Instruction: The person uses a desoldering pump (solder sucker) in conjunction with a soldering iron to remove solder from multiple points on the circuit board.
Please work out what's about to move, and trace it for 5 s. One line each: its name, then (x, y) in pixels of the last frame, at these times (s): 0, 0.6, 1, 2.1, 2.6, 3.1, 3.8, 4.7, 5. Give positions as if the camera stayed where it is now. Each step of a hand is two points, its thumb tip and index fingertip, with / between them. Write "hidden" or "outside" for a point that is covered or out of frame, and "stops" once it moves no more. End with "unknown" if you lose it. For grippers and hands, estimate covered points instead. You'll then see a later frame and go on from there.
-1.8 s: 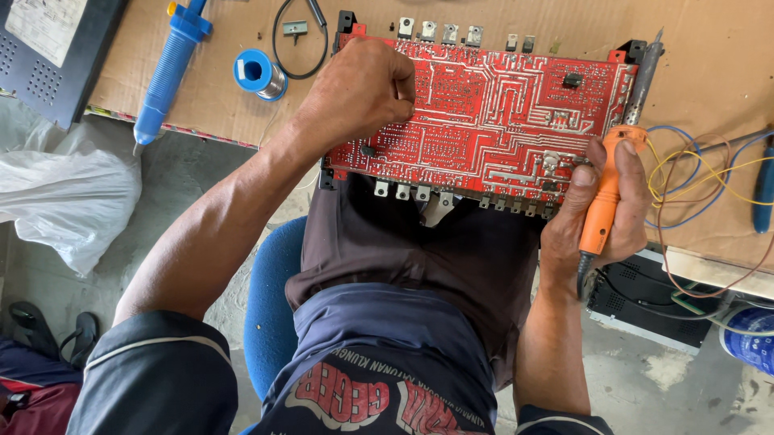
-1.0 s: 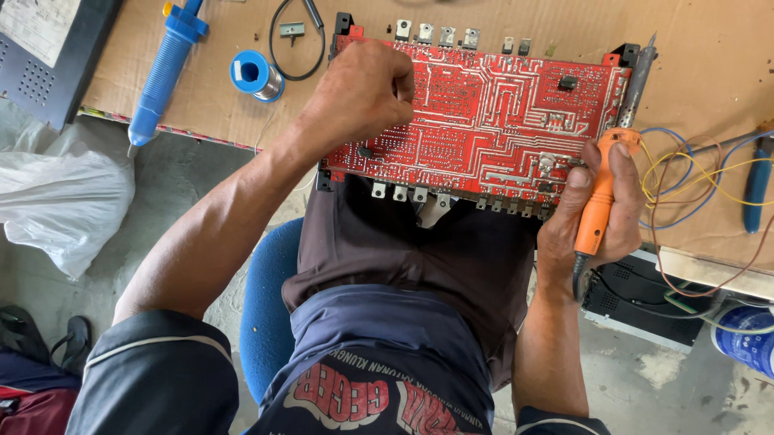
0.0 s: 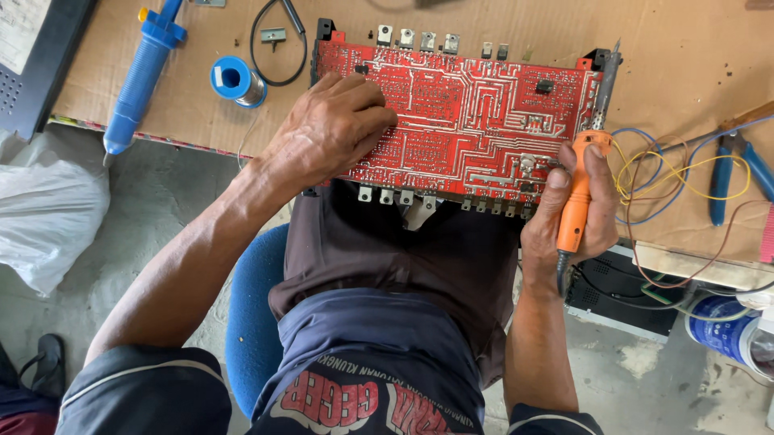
black multimeter probe: (293, 16) (293, 16) (293, 16) (293, 16) (293, 16) (293, 16) (293, 16) outside outside
strand of solder wire: (241, 151) (242, 153) (243, 153) (245, 154) (269, 170) (288, 183) stops
left hand: (387, 120)/(389, 122) (378, 120)/(383, 125) (375, 133)/(385, 124) (379, 118)/(404, 113) (371, 133)/(381, 119) (250, 214)/(239, 198) (152, 29)/outside (76, 49)/(46, 25) (55, 39)/(31, 14)
right hand: (563, 175)/(595, 157) (559, 173)/(586, 155) (559, 181)/(594, 157) outside unknown

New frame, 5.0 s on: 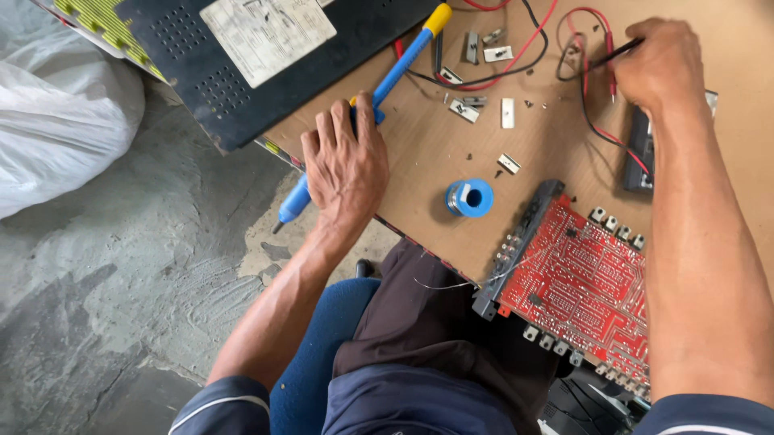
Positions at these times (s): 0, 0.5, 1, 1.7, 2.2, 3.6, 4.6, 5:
red multimeter probe: (611, 66) hidden hidden (713, 352) (686, 348) (580, 273) (570, 275) (569, 275)
black multimeter probe: (622, 51) hidden hidden (695, 359) (665, 360) (643, 349) (621, 343) (616, 338)
strand of solder wire: (445, 286) (445, 286) (445, 286) (516, 258) hidden (503, 327) stops
left hand: (362, 120)/(360, 96) (374, 124)/(368, 94) (401, 128)/(372, 87) (527, 288)/(520, 287) (554, 271)/(564, 262) (609, 300)/(612, 288) (599, 296)/(603, 290) (598, 296)/(601, 290)
right hand: (637, 55)/(626, 31) (674, 23)/(677, 48) unknown

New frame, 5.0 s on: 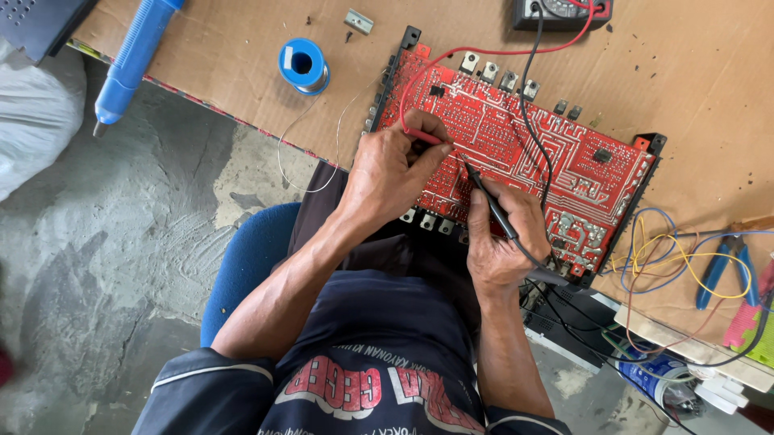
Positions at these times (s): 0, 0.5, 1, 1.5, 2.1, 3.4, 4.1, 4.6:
black multimeter probe: (492, 203) (477, 206) (476, 212) (472, 208) (472, 207) (484, 208) stops
right hand: (476, 189)/(489, 184) (464, 188)/(473, 180) (465, 190)/(473, 180) (461, 190)/(469, 178) (460, 189)/(466, 179) (472, 190)/(481, 182) (466, 190)/(474, 181) (468, 191)/(475, 183)

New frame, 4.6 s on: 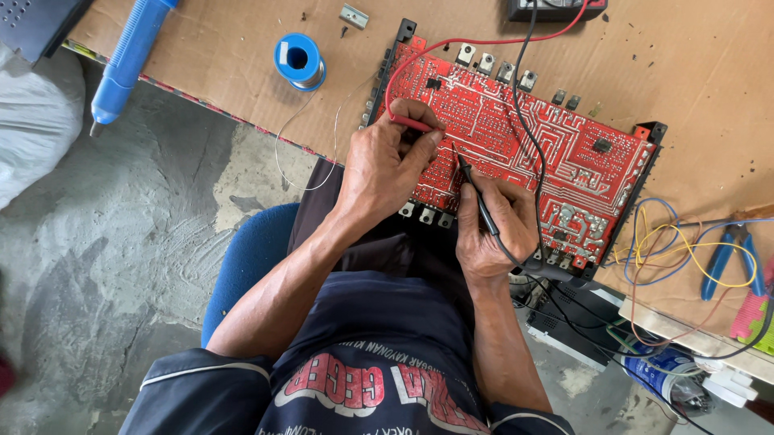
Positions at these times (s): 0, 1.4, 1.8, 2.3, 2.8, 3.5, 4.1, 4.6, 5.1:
black multimeter probe: (480, 202) (479, 204) (505, 205) (505, 216) (496, 209) (495, 211) (497, 199) (488, 191) (485, 192)
right hand: (467, 183)/(474, 175) (466, 185)/(475, 177) (490, 189)/(504, 171) (484, 188)/(501, 177) (476, 181)/(487, 172) (479, 180)/(486, 173) (475, 173)/(487, 162) (461, 163)/(472, 151) (464, 163)/(475, 153)

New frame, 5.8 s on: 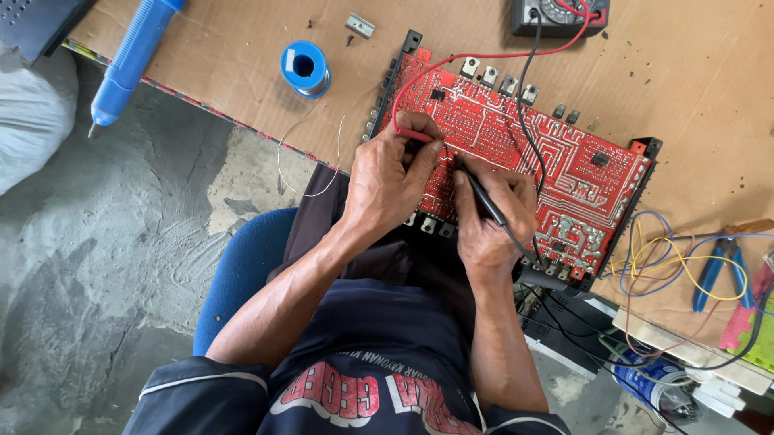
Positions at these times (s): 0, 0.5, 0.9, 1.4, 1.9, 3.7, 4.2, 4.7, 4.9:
strand of solder wire: (298, 193) (298, 193) (298, 193) (298, 193) (298, 193) (298, 193) (318, 188) (343, 181) (309, 215)
left hand: (436, 145)/(437, 136) (441, 148)/(441, 139) (441, 147)/(441, 139) (440, 149)/(441, 139) (446, 157)/(444, 144) (374, 41)/(352, 61) (364, 102)/(352, 106) (378, 163)/(385, 161) (424, 186)/(419, 184)

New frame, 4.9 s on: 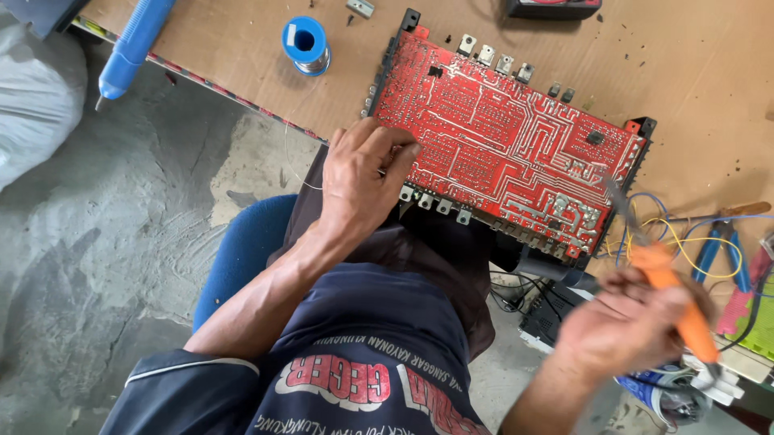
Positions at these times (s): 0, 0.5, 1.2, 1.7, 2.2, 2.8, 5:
orange soldering iron: (668, 278) (538, 219) (531, 214) (533, 213) (532, 213) (536, 217) hidden
strand of solder wire: (305, 182) (298, 182) (297, 182) (297, 181) (298, 181) (298, 180) (356, 77)
left hand: (417, 147)/(413, 145) (417, 142)/(407, 145) (416, 140)/(405, 143) (416, 138)/(405, 143) (417, 138)/(406, 144) (414, 137)/(405, 140) (359, 85)/(356, 85)
right hand: (682, 294)/(673, 278) (525, 217)/(552, 209) (521, 214)/(542, 207) (526, 210)/(542, 203) (524, 208)/(540, 201) (529, 214)/(546, 207) unknown

